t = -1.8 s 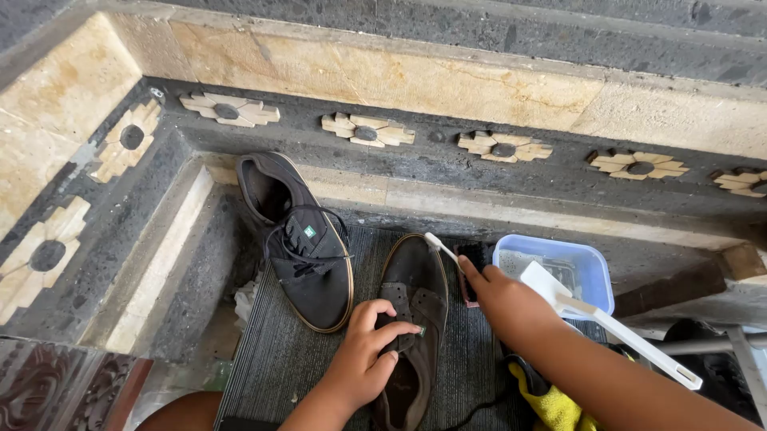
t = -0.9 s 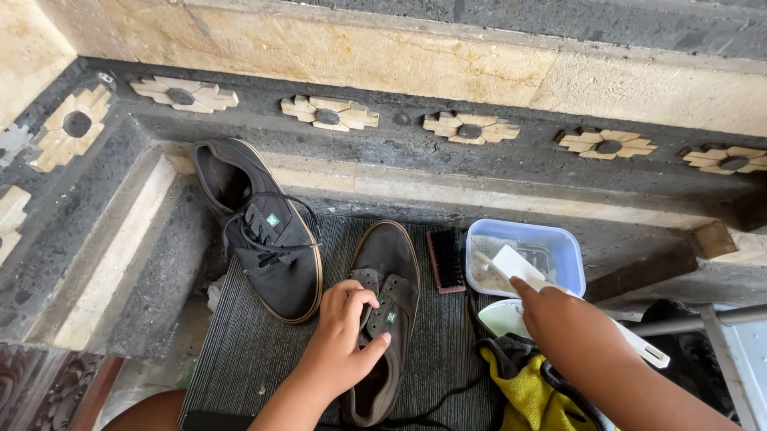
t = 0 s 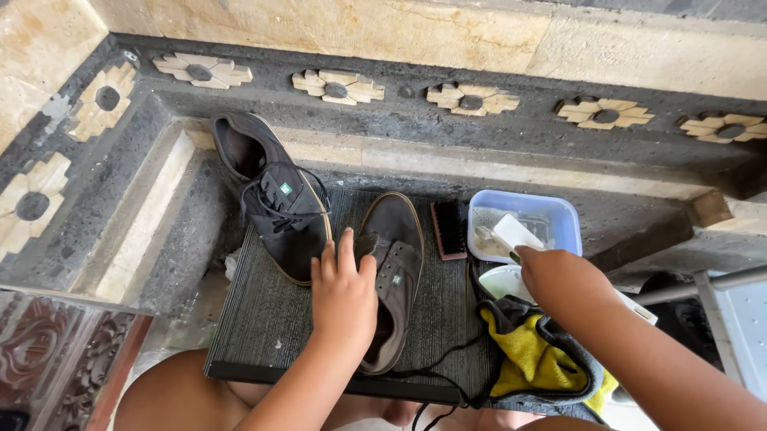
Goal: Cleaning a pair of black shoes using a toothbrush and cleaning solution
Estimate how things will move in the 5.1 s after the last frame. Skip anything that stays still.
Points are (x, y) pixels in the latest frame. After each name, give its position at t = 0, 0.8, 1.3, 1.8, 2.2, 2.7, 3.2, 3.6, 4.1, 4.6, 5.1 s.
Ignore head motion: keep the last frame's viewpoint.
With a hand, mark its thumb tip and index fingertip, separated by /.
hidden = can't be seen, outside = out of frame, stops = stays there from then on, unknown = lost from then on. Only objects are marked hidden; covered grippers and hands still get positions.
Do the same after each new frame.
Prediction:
black shoe without laces: (392, 278) (391, 277) (393, 267) (402, 268) (407, 267) stops
white and green toothbrush: (513, 253) (461, 283) (456, 271) (445, 261) (457, 264) (446, 265) (439, 268) (442, 261) (452, 249) (454, 258) (449, 275)
left hand: (365, 281)/(361, 271) (392, 290)/(387, 280) (368, 263)/(378, 256) (407, 287)/(396, 274) (429, 296)/(409, 238) (415, 300)/(402, 280) (415, 297)/(402, 285) stops
right hand: (529, 267)/(525, 254) (482, 302)/(469, 281) (477, 294)/(468, 276) (460, 286)/(460, 264) (475, 288)/(471, 264) (465, 287)/(449, 260) (461, 291)/(443, 264) (464, 281)/(446, 256) (479, 268)/(460, 248) (484, 280)/(464, 256) (477, 299)/(458, 276)

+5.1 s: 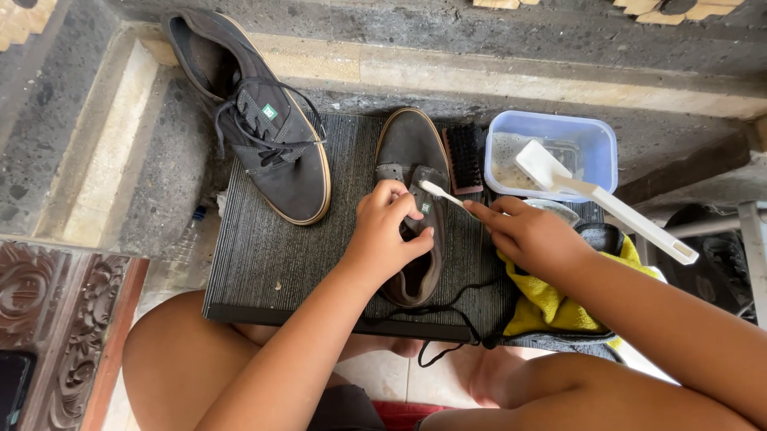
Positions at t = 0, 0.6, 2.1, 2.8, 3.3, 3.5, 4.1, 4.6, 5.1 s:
black shoe without laces: (417, 204) (416, 200) (414, 202) (409, 201) (402, 201) stops
white and green toothbrush: (464, 206) (464, 188) (522, 157) (540, 189) (470, 197) (463, 190) (451, 204) (447, 182) (462, 181)
left hand: (429, 230)/(413, 221) (427, 227)/(413, 219) (414, 225)/(411, 170) (405, 218)/(418, 178) (392, 202)/(390, 160) (390, 203)/(392, 162) stops
right hand: (494, 231)/(473, 206) (496, 217)/(472, 189) (558, 197)/(527, 164) (557, 221)/(545, 192) (491, 231)/(471, 189) (491, 225)/(467, 186) (480, 243)/(454, 205) (487, 221)/(452, 180) (495, 219)/(468, 181)

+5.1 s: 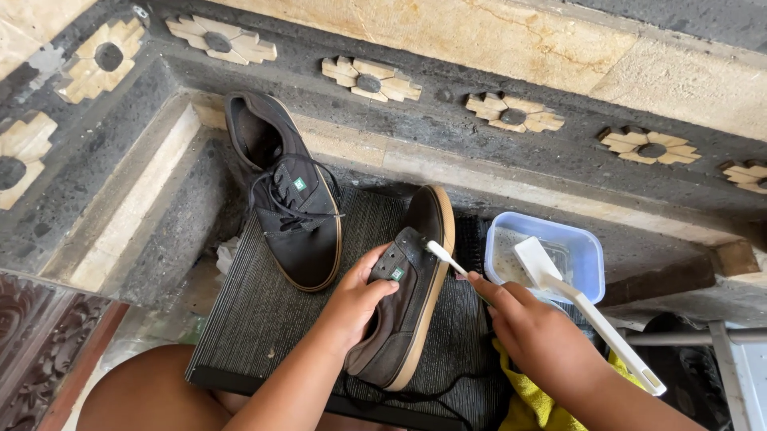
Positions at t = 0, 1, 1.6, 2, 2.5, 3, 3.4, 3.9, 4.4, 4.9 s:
black shoe without laces: (407, 287) (405, 285) (409, 286) (410, 288) (407, 285) (437, 204) (447, 169) (443, 178) (451, 197) (445, 198)
white and green toothbrush: (469, 277) (446, 355) (457, 321) (480, 268) (452, 347) (530, 278) (525, 273) (533, 281) (496, 295) (469, 311)
left hand: (394, 286)/(397, 247) (395, 284)/(397, 244) (399, 286)/(399, 245) (402, 287)/(405, 247) (396, 281)/(398, 240) (422, 246)/(427, 203) (440, 228)/(452, 190) (422, 285)/(414, 273) (406, 278)/(410, 283) (394, 270)/(396, 284)
right hand: (496, 318)/(475, 278) (478, 387)/(448, 350) (488, 355)/(463, 319) (503, 305)/(484, 270) (483, 376)/(455, 346) (556, 315)/(551, 295) (562, 313)/(539, 281) (554, 302)/(545, 285) (521, 329)/(513, 297) (495, 336)/(489, 308)

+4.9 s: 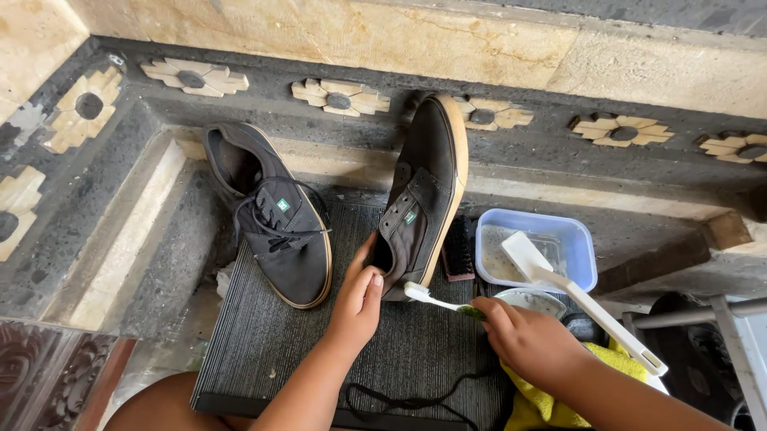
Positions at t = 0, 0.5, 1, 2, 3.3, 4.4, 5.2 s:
black shoe without laces: (422, 200) (421, 199) (426, 213) (450, 218) (447, 238) (439, 257) (417, 254)
white and green toothbrush: (461, 309) (446, 312) (479, 306) (533, 362) (562, 354) (529, 267) (547, 257)
left hand: (379, 276)/(384, 289) (375, 273)/(388, 276) (381, 293)/(398, 287) (429, 308)/(441, 285) (426, 291)/(428, 250) (427, 313)/(403, 346) (388, 308)/(388, 330)
right hand: (489, 331)/(480, 304) (477, 335)/(461, 305) (504, 332)/(492, 300) (572, 391)/(541, 344) (599, 368)/(568, 321) (569, 307)/(556, 290) (562, 283)/(553, 251)

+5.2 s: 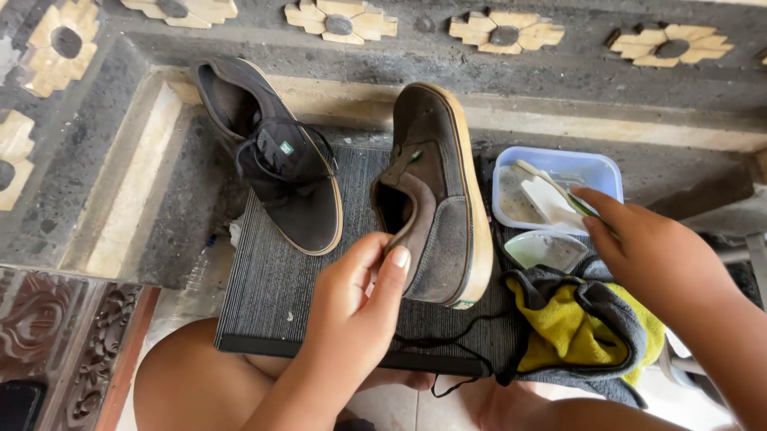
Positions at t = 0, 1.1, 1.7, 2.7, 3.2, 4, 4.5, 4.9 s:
black shoe without laces: (434, 198) (444, 190) (432, 192) (434, 182) (434, 183) (428, 192) (429, 192) (430, 200)
white and green toothbrush: (573, 200) (551, 275) (539, 244) (550, 274) (530, 298) (514, 319) (539, 308) (589, 213)
left hand: (404, 254)/(404, 276) (424, 242)/(428, 254) (403, 246)/(409, 260) (403, 227)/(407, 251) (405, 226)/(406, 256) (396, 239)/(395, 269) (397, 239)/(399, 265) (407, 259)/(411, 274)
right hand: (589, 226)/(579, 194) (600, 302)/(555, 263) (583, 292)/(549, 234) (585, 287)/(562, 261) (547, 325)/(541, 286) (541, 335)/(558, 306) (579, 363)/(541, 298) (619, 245)/(599, 202)

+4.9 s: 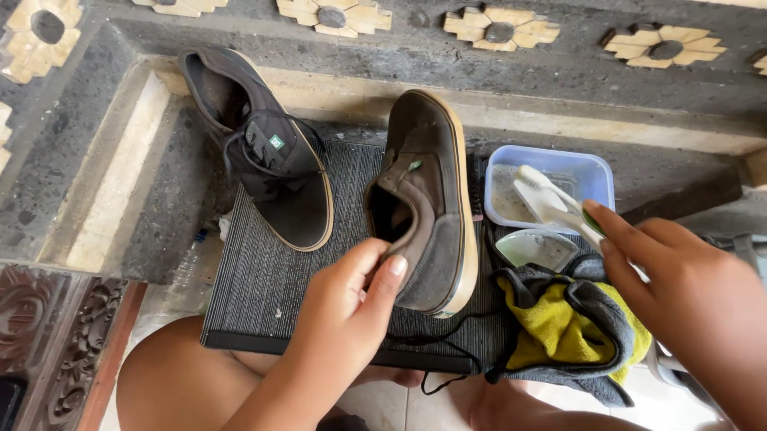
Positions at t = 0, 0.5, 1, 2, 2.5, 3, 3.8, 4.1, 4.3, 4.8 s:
black shoe without laces: (424, 201) (416, 210) (417, 205) (419, 202) (406, 141) (403, 134) (411, 144) (412, 141) stops
white and green toothbrush: (584, 215) (542, 211) (535, 210) (536, 210) (535, 206) (555, 173) (476, 182) (481, 182) (489, 178) (485, 185)
left hand: (400, 262)/(404, 276) (414, 301)/(405, 300) (429, 296)/(420, 262) (410, 254)/(400, 266) (401, 200)/(397, 203) (397, 191)/(383, 176) (439, 236)/(398, 184) (444, 227)/(404, 180) (434, 222)/(411, 177) (421, 200)/(423, 171)
right hand: (614, 247)/(594, 205) (593, 247)/(546, 199) (561, 231)/(540, 205) (559, 229)/(540, 207) (555, 228)/(538, 202) (575, 199)/(560, 165) (497, 213)/(484, 173) (498, 212)/(487, 172) (505, 208)/(495, 171) (500, 214)/(491, 176)

